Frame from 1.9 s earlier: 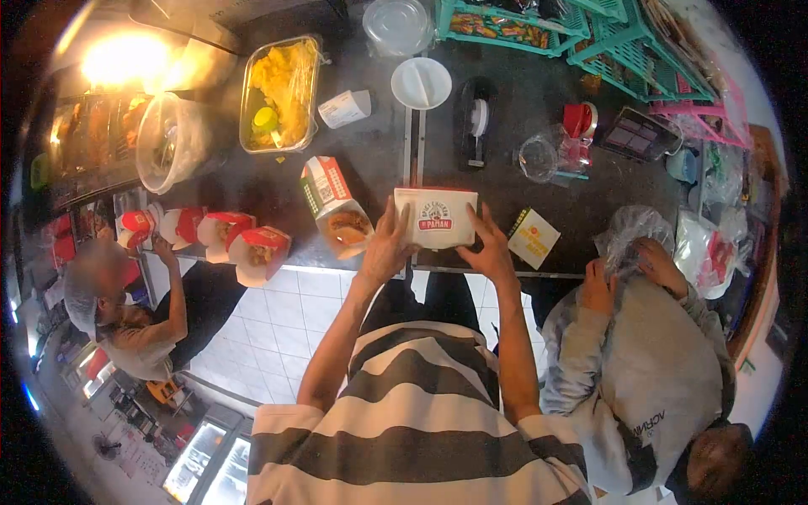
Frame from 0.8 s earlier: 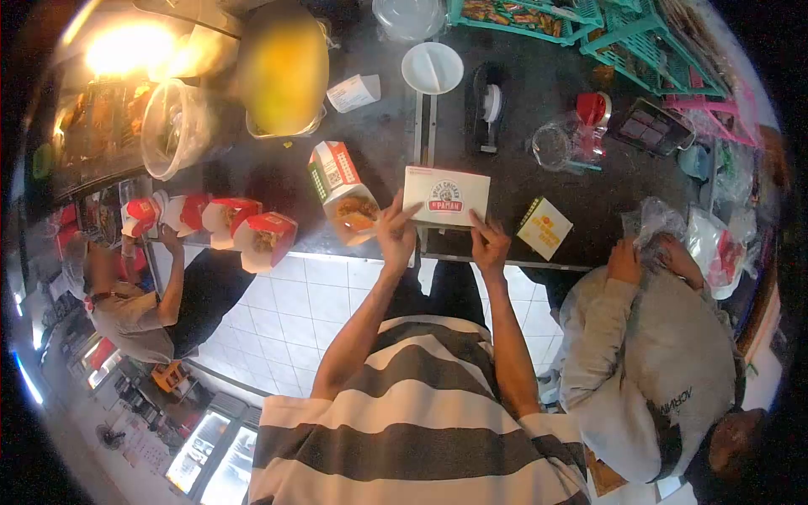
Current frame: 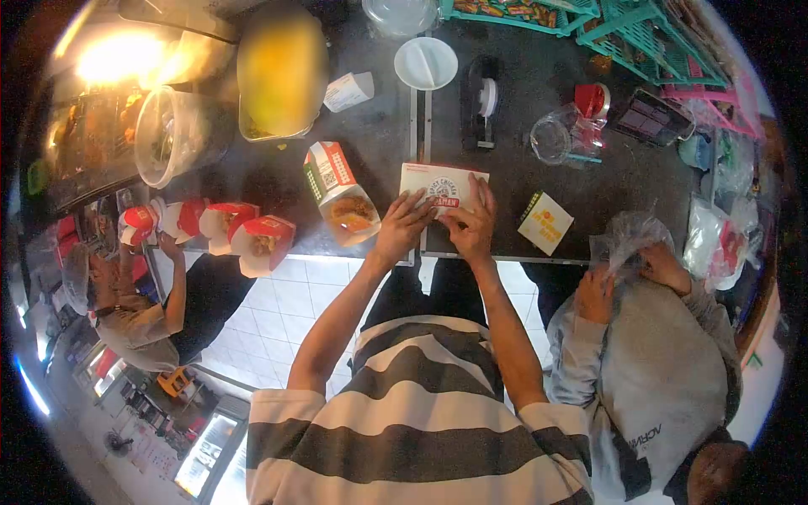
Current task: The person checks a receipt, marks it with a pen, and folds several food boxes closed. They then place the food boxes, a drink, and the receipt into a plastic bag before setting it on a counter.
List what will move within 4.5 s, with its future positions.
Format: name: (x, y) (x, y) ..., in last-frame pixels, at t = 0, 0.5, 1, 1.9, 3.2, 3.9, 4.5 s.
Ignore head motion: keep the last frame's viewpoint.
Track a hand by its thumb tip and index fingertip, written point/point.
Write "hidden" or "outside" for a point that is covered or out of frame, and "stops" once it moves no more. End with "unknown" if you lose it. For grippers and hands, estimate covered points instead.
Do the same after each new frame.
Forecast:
white food box with red logo: (444, 189) (438, 188) (483, 183) (624, 239) stops
small food box with yellow lettering: (343, 199) (343, 199) (343, 199) (350, 219) (360, 218) stops
left hand: (424, 227)/(436, 211) (422, 230)/(427, 220) (347, 255)/(335, 244) (311, 216)/(326, 212) (344, 238)/(346, 237) (337, 236)/(339, 231) (339, 237)/(341, 232)
right hand: (443, 220)/(450, 209) (437, 216)/(453, 160) (483, 217)/(476, 169) (368, 208)/(357, 198) (373, 225)/(381, 220) (377, 230)/(381, 222) (373, 234)/(384, 209)

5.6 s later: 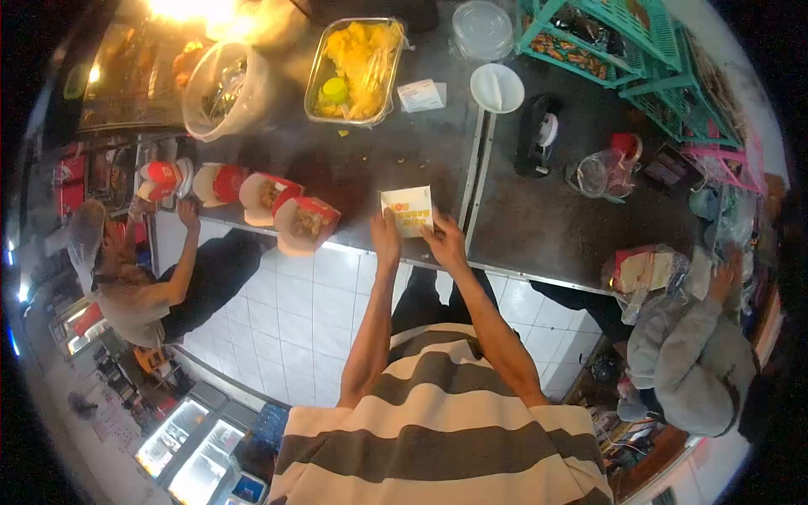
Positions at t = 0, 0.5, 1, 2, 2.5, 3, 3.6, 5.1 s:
small food box with yellow lettering: (408, 212) (455, 204) (455, 185) (459, 193) (461, 197) (454, 197) (463, 200) (453, 199)
left hand: (388, 211)/(392, 214) (427, 200)/(438, 195) (422, 184)/(432, 177) unknown
right hand: (424, 228)/(433, 208) (475, 219)/(480, 190) (546, 159)/(547, 164) (537, 187)/(532, 190) (537, 190)/(537, 196) (549, 185)/(541, 187) (537, 202)/(528, 210) (500, 236)/(501, 229)

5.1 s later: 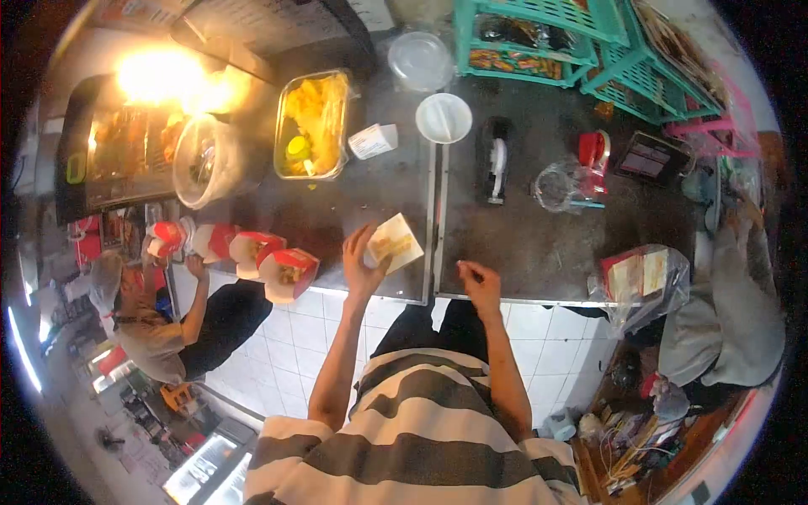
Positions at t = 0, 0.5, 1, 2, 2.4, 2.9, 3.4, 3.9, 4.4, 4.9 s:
small food box with yellow lettering: (394, 244) (385, 247) (383, 243) (391, 249) (473, 268) (595, 241) (608, 234) (608, 234) (608, 234) hidden
roll of clear tape: (499, 155) (499, 155) (499, 155) (499, 155) (499, 155) (499, 155) (499, 149) (452, 218) (530, 309) (565, 417)
left hand: (397, 257)/(381, 229) (392, 268)/(380, 230) (396, 261)/(374, 226) (400, 271)/(384, 230) (458, 299)/(463, 250) (520, 263)/(521, 229) (503, 216)/(491, 178) (425, 220)/(436, 199) (546, 316)/(553, 305) (585, 418)/(574, 425)
right hand: (461, 268)/(462, 260) (413, 275)/(424, 257) (409, 273)/(426, 255) (401, 247)/(416, 242) (486, 270)/(482, 255) (580, 253)/(587, 251) (492, 150)/(510, 143) (453, 249)/(467, 233) (537, 339)/(533, 327) (570, 444)/(566, 438)

